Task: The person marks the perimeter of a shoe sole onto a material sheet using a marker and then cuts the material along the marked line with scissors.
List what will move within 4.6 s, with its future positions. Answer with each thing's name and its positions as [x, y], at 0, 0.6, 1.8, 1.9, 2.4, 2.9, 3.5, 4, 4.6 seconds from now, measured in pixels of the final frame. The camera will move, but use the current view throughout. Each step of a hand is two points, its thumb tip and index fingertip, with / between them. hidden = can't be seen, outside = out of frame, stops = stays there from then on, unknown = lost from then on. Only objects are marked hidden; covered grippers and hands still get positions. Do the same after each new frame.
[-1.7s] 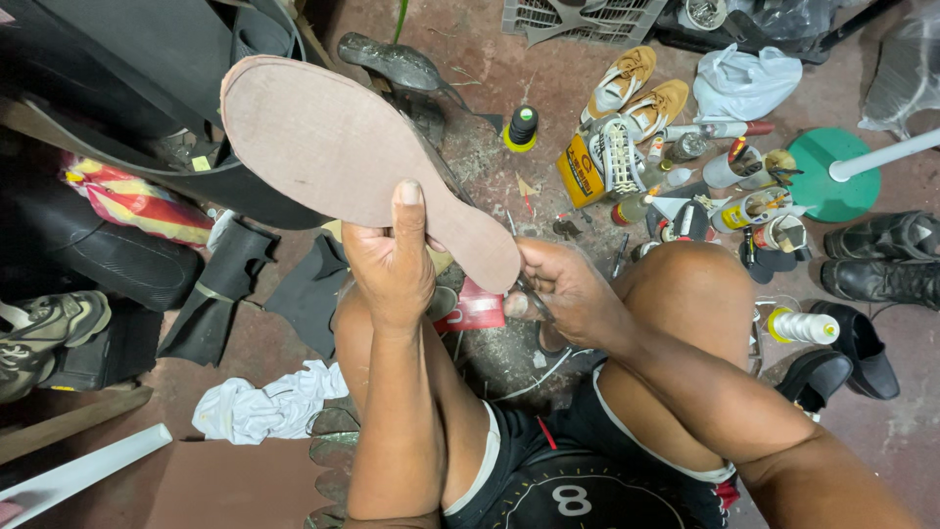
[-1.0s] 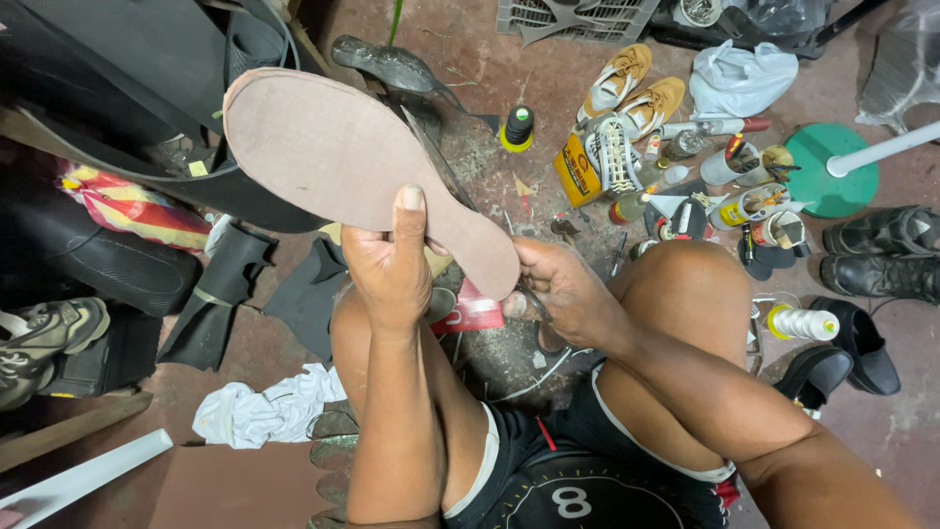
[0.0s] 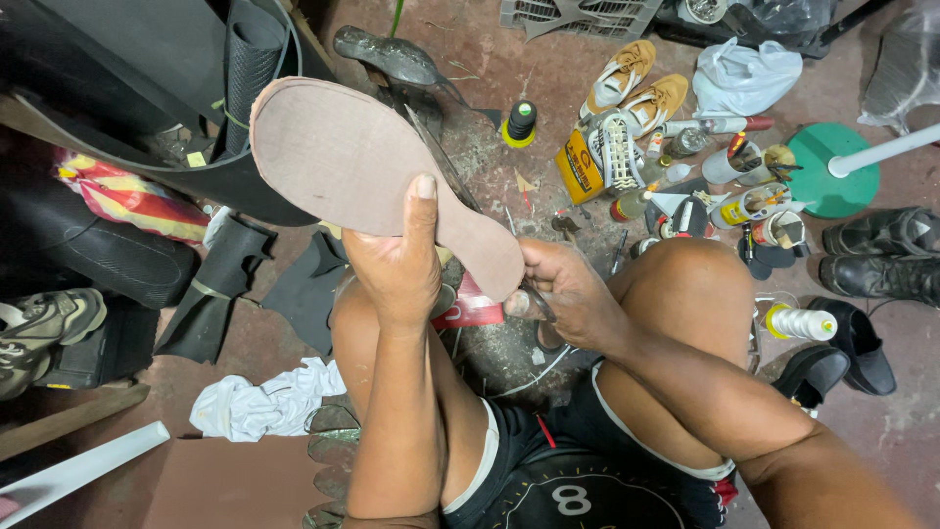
pinkish-beige shoe sole cutout: [378, 176] [389, 176] [387, 179] [391, 181] [382, 178] [393, 180] [396, 187] stops
large metal scissors: [463, 191] [471, 193] [473, 197] [477, 199] [470, 197] [479, 212] [483, 207] stops
left hand: [425, 183]/[408, 169] [435, 185]/[418, 167] [435, 194]/[411, 169] [438, 195]/[409, 168] [432, 191]/[408, 168] [429, 192]/[419, 155] [443, 201]/[433, 182] stops
right hand: [510, 304]/[482, 266] [514, 300]/[484, 260] [516, 311]/[482, 265] [517, 312]/[480, 260] [502, 309]/[480, 268] [520, 305]/[516, 292] [509, 303]/[508, 286] [513, 294]/[514, 284] [500, 296]/[505, 281]

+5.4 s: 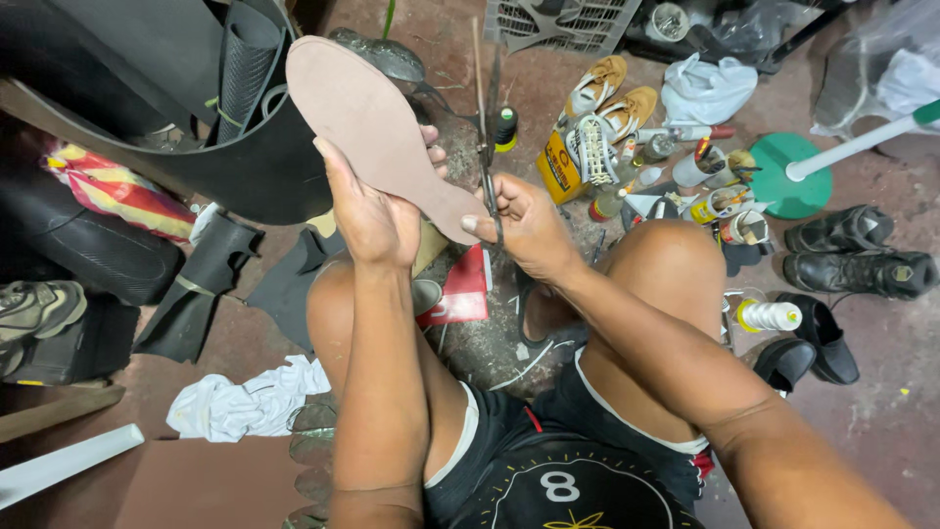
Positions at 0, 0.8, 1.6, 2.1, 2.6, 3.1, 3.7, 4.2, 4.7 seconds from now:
pinkish-beige shoe sole cutout: [376, 137] [308, 124] [464, 279] [458, 298] [428, 208] [438, 186] [421, 190] [413, 190] [411, 189]
large metal scissors: [486, 150] [627, 213] [533, 151] [475, 189] [483, 154] [479, 191] [465, 198] [457, 196] [458, 201]
left hand: [313, 148]/[398, 112] [253, 120]/[340, 71] [409, 259]/[462, 246] [446, 253]/[442, 248] [403, 148]/[405, 157] [408, 131]/[406, 148] [380, 137]/[384, 144] [386, 143]/[372, 144] [385, 141]/[369, 139]
right hand: [468, 223]/[474, 207] [639, 267]/[665, 280] [524, 245]/[521, 215] [482, 268]/[485, 252] [500, 227]/[491, 223] [496, 249]/[486, 248] [491, 256]/[486, 261] [482, 259]/[482, 263] [481, 266]/[490, 266]

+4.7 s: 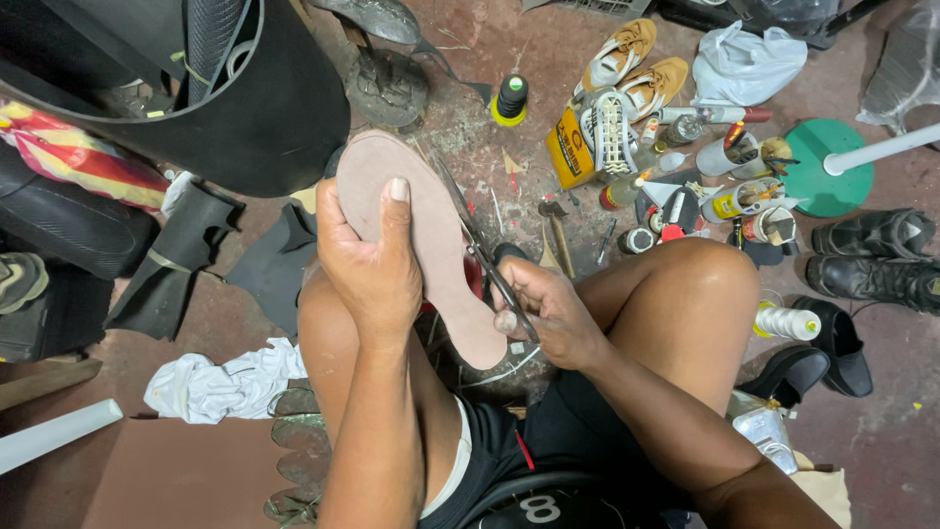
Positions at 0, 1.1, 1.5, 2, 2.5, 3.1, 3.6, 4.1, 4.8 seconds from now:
pinkish-beige shoe sole cutout: [425, 237] [429, 237] [428, 236] [438, 241] [442, 244] [441, 243] [446, 251] [439, 248] [447, 255]
left hand: [396, 182]/[377, 175] [406, 183]/[386, 181] [404, 180]/[385, 178] [418, 185]/[397, 184] [427, 187]/[402, 185] [424, 185]/[401, 186] [436, 193]/[409, 193] [429, 189]/[406, 187] [439, 197]/[412, 196]

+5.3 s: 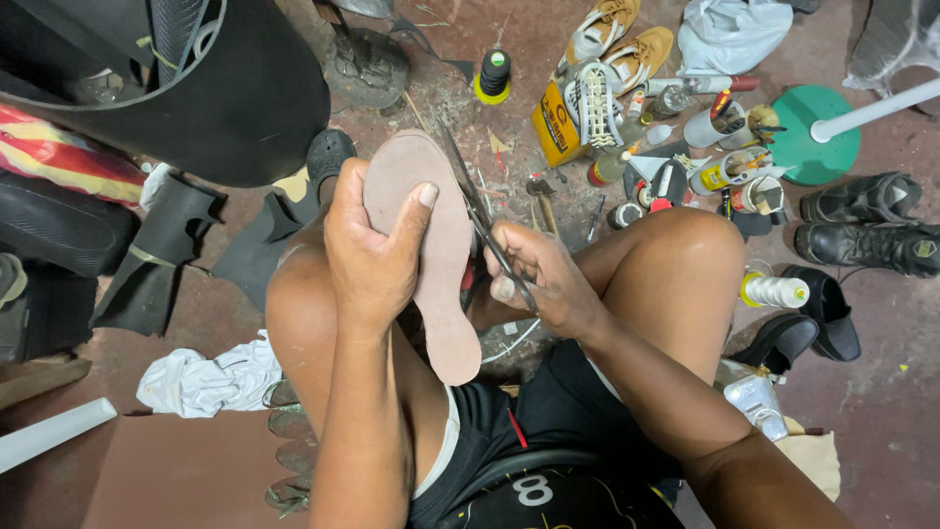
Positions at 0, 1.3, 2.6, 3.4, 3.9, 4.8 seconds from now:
pinkish-beige shoe sole cutout: [438, 247] [434, 249] [420, 246] [417, 255] [417, 265] [409, 275]
left hand: [428, 187]/[400, 187] [424, 187]/[404, 182] [414, 181]/[409, 177] [416, 189]/[414, 184] [421, 197]/[417, 197] [416, 199]/[412, 206]

